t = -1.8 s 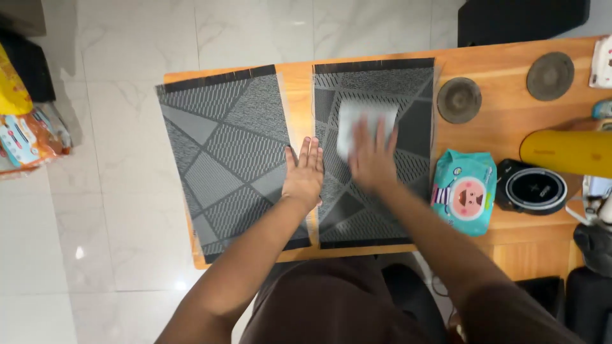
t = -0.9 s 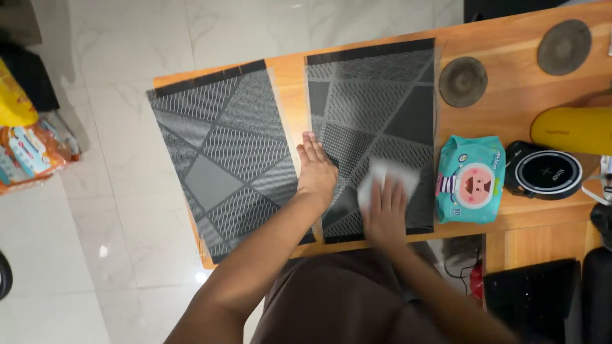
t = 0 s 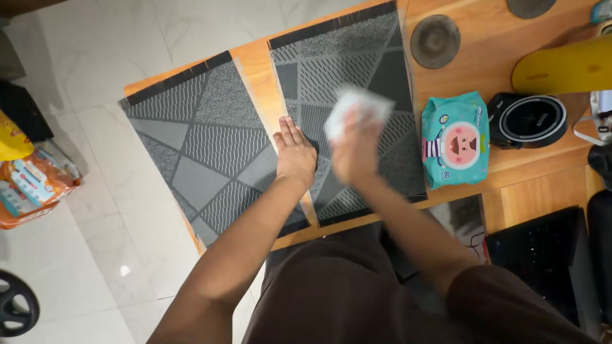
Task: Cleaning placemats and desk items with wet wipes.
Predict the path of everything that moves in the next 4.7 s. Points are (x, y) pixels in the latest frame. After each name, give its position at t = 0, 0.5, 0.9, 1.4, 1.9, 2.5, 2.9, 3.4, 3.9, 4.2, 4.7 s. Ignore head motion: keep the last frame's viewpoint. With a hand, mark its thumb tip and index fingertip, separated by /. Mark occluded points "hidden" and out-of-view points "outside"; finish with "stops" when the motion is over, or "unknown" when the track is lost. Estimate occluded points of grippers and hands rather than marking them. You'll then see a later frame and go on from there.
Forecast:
white wet wipe: (357, 112) (408, 166) (436, 172) (379, 126) (350, 179) (333, 188) (373, 40) (407, 211) (334, 117) (343, 31) (295, 92)
gray patterned placemat: (346, 115) (343, 120) (353, 86) (121, 77) (118, 109) (121, 112) (183, 123) (324, 105) (332, 105) stops
left hand: (303, 160)/(296, 127) (325, 188)/(331, 149) (326, 173)/(340, 152) (121, 143)/(118, 135) (93, 180)/(90, 173) (109, 178)/(112, 171) (148, 173)/(155, 171) (329, 186)/(337, 196) (303, 185)/(275, 136) stops
right hand: (338, 148)/(351, 118) (412, 188)/(414, 168) (450, 176)/(443, 164) (357, 159)/(366, 131) (349, 206)/(341, 178) (334, 210)/(318, 188) (352, 71)/(361, 38) (419, 200)/(410, 202) (326, 163)/(323, 133) (312, 99)/(306, 66) (295, 130)/(289, 105)

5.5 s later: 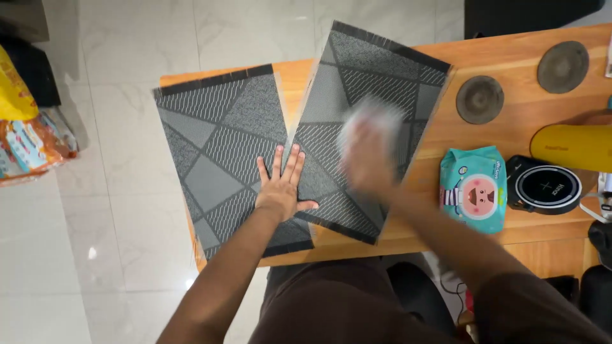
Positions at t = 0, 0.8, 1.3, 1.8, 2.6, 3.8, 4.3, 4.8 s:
white wet wipe: (371, 124) (338, 92) (361, 139) (412, 78) (352, 215) (380, 252) (449, 231) (511, 227)
gray patterned placemat: (365, 132) (365, 132) (371, 148) (373, 149) (373, 149) (364, 168) (371, 145) (371, 145)
gray patterned placemat: (229, 160) (229, 160) (229, 160) (229, 160) (229, 160) (237, 179) (244, 163) (244, 163)
left hand: (319, 208)/(301, 154) (322, 210)/(301, 157) (324, 194)/(331, 131) (321, 195)/(325, 130) (324, 193)/(329, 128) (273, 245)/(263, 182) (299, 239)/(280, 190) (443, 217)/(451, 172)
right hand: (353, 160)/(358, 132) (329, 119)/(332, 89) (340, 173)/(343, 147) (385, 101)/(408, 71) (338, 224)/(343, 196) (352, 231)/(368, 188) (458, 204)/(504, 199) (523, 191)/(560, 198)

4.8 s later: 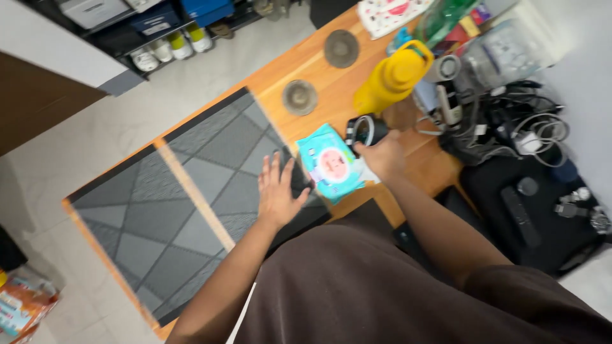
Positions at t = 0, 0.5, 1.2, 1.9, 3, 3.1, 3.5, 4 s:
white wet wipe: (369, 174) (434, 180) (419, 149) (404, 120) (413, 113) (407, 110) (391, 118) (381, 128)
yellow water bottle: (394, 78) (394, 78) (366, 70) (347, 66) (357, 66) (357, 66) (357, 66) (366, 85)
black wireless charger clock: (365, 133) (422, 143) (431, 139) stops
round brown wooden coaster: (400, 115) (400, 115) (397, 109) (387, 117) (381, 75) (380, 75) hidden hidden
left hand: (306, 193)/(289, 159) (372, 145)/(363, 101) (390, 88)/(358, 49) (359, 90)/(321, 69) (395, 116)/(387, 105) (394, 114)/(388, 105) (327, 120)/(316, 105) (322, 109)/(302, 73)
right hand: (358, 145)/(388, 136) (418, 158)/(445, 140) (396, 131)/(408, 92) (397, 98)/(403, 82) (407, 90)/(408, 80) (402, 87)/(403, 77) (373, 101)/(383, 64) (358, 109)/(365, 82)

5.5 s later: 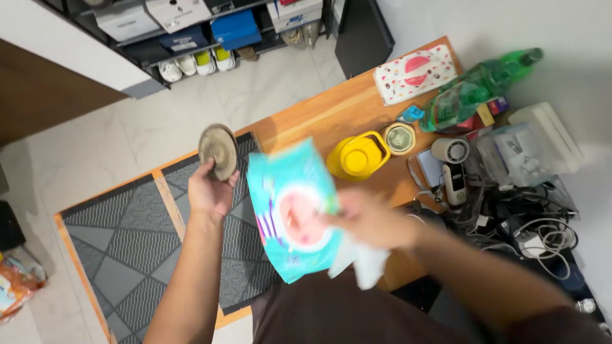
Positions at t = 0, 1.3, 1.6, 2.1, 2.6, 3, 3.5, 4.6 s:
white wet wipe: (361, 261) (408, 131) (402, 260) (353, 241) (356, 242) (343, 234) (250, 228) (223, 242)
teal wet wipes pack: (294, 210) (407, 93) stops
yellow water bottle: (357, 157) (357, 157) (357, 157) (357, 160) (368, 134) (371, 120) stops
round gray coaster: (218, 152) (370, 68) (414, 203) (385, 182) stops
left hand: (214, 159)/(221, 148) (354, 77)/(353, 64) (375, 218)/(378, 220) (360, 188)/(345, 150) (367, 167)/(347, 130) (340, 180)/(326, 156) (189, 311)/(168, 281) (147, 336)/(128, 288)
right hand: (324, 218)/(319, 217) (396, 78)/(403, 69) (438, 211)/(427, 201) (374, 218)/(362, 218) (370, 219)/(363, 216) (356, 225)/(347, 214) (267, 235)/(261, 229) (235, 250)/(227, 245)

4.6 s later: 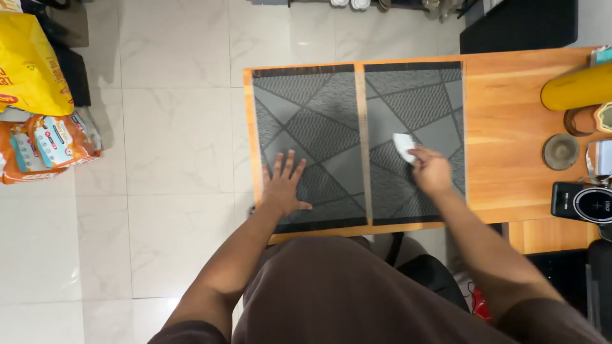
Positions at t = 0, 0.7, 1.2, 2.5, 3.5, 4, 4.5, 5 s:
white wet wipe: (404, 147) (224, 87) (180, 77) outside (429, 30) (406, 22) outside outside
clear pack of white tissues: hidden hidden (453, 83) (453, 83) (452, 84) (427, 78) outside outside
left hand: (311, 208)/(302, 158) (138, 171)/(137, 158) (173, 65)/(173, 65) outside (428, 30)/(432, 31) (408, 19)/(412, 20) outside outside
right hand: (418, 158)/(408, 152) (228, 94)/(229, 87) (185, 71)/(194, 63) outside (432, 74)/(438, 81) (424, 69)/(428, 76) outside outside

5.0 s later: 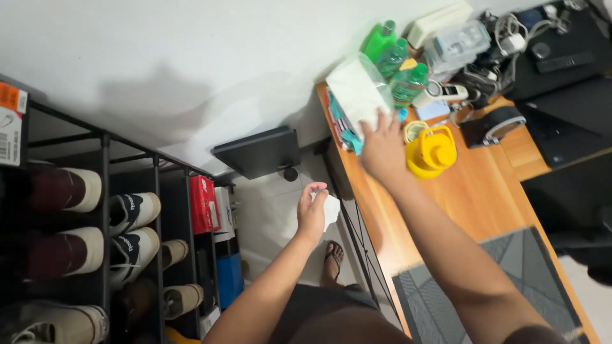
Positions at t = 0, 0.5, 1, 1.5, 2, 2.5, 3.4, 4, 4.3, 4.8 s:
white wet wipe: (329, 209) (362, 258) (485, 240) (512, 177) (524, 198) (474, 243) (465, 271) (442, 320) (481, 308) outside
left hand: (324, 192)/(325, 187) (362, 243)/(366, 247) (374, 239)/(378, 195) (373, 235)/(376, 185) (372, 232)/(373, 185) (375, 234)/(379, 190) (419, 278)/(440, 266) (425, 279)/(446, 278) (420, 279)/(443, 277) (423, 290)/(449, 281)
right hand: (368, 146)/(362, 129) (370, 276)/(370, 263) (473, 252)/(482, 247) (479, 200)/(486, 190) (485, 208)/(495, 206) (462, 259)/(473, 245) (455, 288)/(468, 278) (461, 340)/(466, 320) (472, 333)/(488, 315) outside

